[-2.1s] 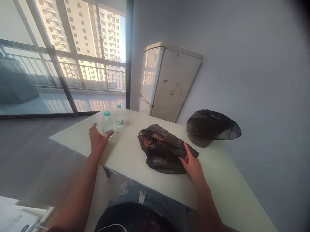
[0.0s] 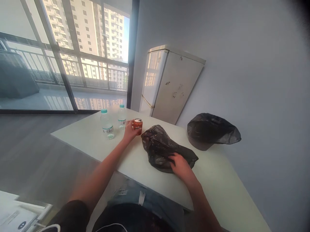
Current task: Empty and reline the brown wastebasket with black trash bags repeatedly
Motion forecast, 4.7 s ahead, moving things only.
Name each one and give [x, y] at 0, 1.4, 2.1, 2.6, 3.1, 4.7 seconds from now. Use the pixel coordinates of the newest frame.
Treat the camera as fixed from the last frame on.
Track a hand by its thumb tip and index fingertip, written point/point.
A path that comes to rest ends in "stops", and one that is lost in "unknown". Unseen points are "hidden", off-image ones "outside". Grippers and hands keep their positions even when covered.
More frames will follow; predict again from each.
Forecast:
dented orange soda can: hidden [158, 144] [168, 150] [133, 139] [129, 139] [129, 139]
black trash bag: [165, 149] [173, 153] [174, 162] hidden hidden [167, 177]
left hand: [141, 129]/[136, 120] [145, 139]/[148, 138] [152, 143]/[153, 143] unknown
right hand: [173, 162]/[167, 159] [158, 148]/[157, 144] [175, 146]/[172, 138] [128, 138]/[136, 132] [150, 133]/[150, 123] [186, 134]/[185, 134]

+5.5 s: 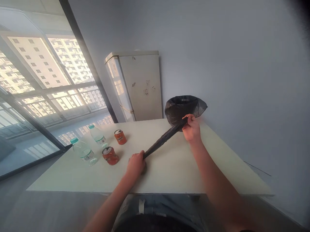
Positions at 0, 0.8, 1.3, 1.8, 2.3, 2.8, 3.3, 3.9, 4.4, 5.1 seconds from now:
black trash bag: [164, 139] [151, 161] [164, 140] [158, 146] [149, 151] [156, 153] [158, 152] [153, 151] [150, 145] [144, 150]
left hand: [142, 158]/[145, 158] [174, 150]/[163, 142] [159, 153]/[150, 144] [153, 155]/[146, 144] [141, 145]/[139, 137] [153, 154]/[151, 146] [150, 151]/[150, 143] [152, 162]/[152, 149] [142, 146]/[144, 147] [150, 152]/[150, 145]
right hand: [188, 116]/[188, 118] [171, 130]/[176, 131] [186, 117]/[182, 120] [172, 127]/[174, 126] [159, 149]/[151, 146] [154, 151]/[151, 143] [158, 140]/[156, 135] [164, 152]/[159, 145] [153, 144]/[152, 143] [149, 150]/[145, 144]

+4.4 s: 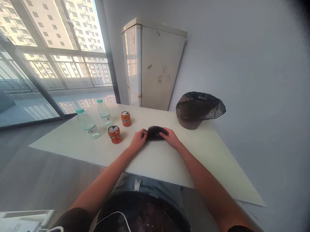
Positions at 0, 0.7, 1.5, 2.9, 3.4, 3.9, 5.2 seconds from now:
black trash bag: [155, 133] [147, 137] [150, 137] [156, 139] [155, 138] [155, 140] [153, 137]
left hand: [147, 133]/[148, 134] [153, 141]/[153, 133] [152, 142]/[154, 133] [153, 135]/[153, 134] [154, 143]/[155, 140] [153, 140]/[153, 140] [152, 139]/[152, 142]
right hand: [159, 133]/[157, 132] [153, 138]/[149, 132] [155, 138]/[152, 132] [159, 137]/[161, 140] [158, 142]/[154, 140] [156, 138]/[157, 141] [151, 142]/[150, 135]

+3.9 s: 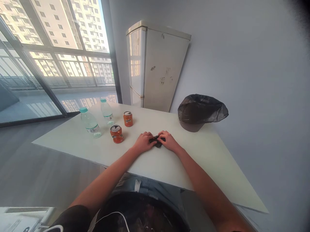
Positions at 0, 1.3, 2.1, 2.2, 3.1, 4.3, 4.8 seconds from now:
black trash bag: [156, 140] [155, 138] [153, 139] [154, 138] [194, 151] [191, 155] [191, 155]
black trash bag: [201, 109] [201, 109] [201, 109] [201, 109] [201, 109] [165, 116] [136, 115]
brown wastebasket: [191, 124] [191, 124] [191, 124] [191, 124] [191, 124] [159, 132] [124, 134]
left hand: [155, 141]/[155, 141] [153, 139]/[153, 142] [154, 139]/[153, 143] [154, 139]/[153, 142] [155, 137]/[153, 143] [160, 154]/[148, 153] unknown
right hand: [158, 139]/[158, 142] [153, 143]/[152, 135] [155, 141]/[152, 133] [155, 141]/[151, 135] [198, 143]/[196, 136] [162, 116]/[164, 115] [81, 110]/[81, 102]

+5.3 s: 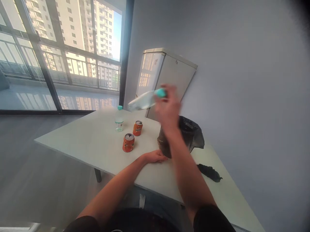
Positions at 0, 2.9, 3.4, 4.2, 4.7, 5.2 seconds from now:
orange soda can: [138, 128] [138, 128] [138, 128] [183, 115] [177, 125] [177, 125]
dented orange soda can: [128, 142] [147, 121] hidden hidden hidden hidden
black trash bag: [188, 133] [188, 133] [188, 133] [188, 133] [189, 130] [197, 108]
right hand: [157, 96]/[157, 87] [148, 128]/[150, 120] [152, 118]/[152, 112] [185, 116]/[192, 108] [201, 129]/[197, 138] [215, 110]/[207, 115]

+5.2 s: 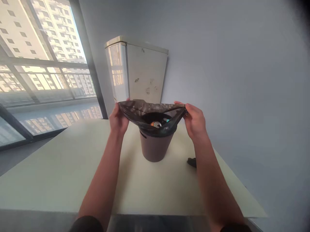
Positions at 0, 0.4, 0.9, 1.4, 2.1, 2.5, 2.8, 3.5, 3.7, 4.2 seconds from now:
black trash bag: [153, 116] [149, 102] [151, 109] [157, 111] [160, 111] [157, 111] [158, 111] [158, 113] [160, 112] [156, 119]
left hand: [117, 102]/[122, 106] [111, 93]/[112, 102] [127, 102]/[119, 102] [157, 117]/[160, 117] [163, 118]/[159, 120] [144, 101]/[147, 104] [156, 109]/[157, 106] [156, 111]/[157, 112] [157, 112]/[158, 112] [152, 113]/[153, 120]
right hand: [188, 104]/[181, 111] [188, 95]/[185, 102] [173, 101]/[172, 105] [154, 117]/[154, 109] [164, 104]/[164, 109] [164, 109]/[161, 111] [162, 106]/[163, 111] [154, 118]/[153, 108] [158, 108]/[156, 110] [156, 114]/[158, 114]

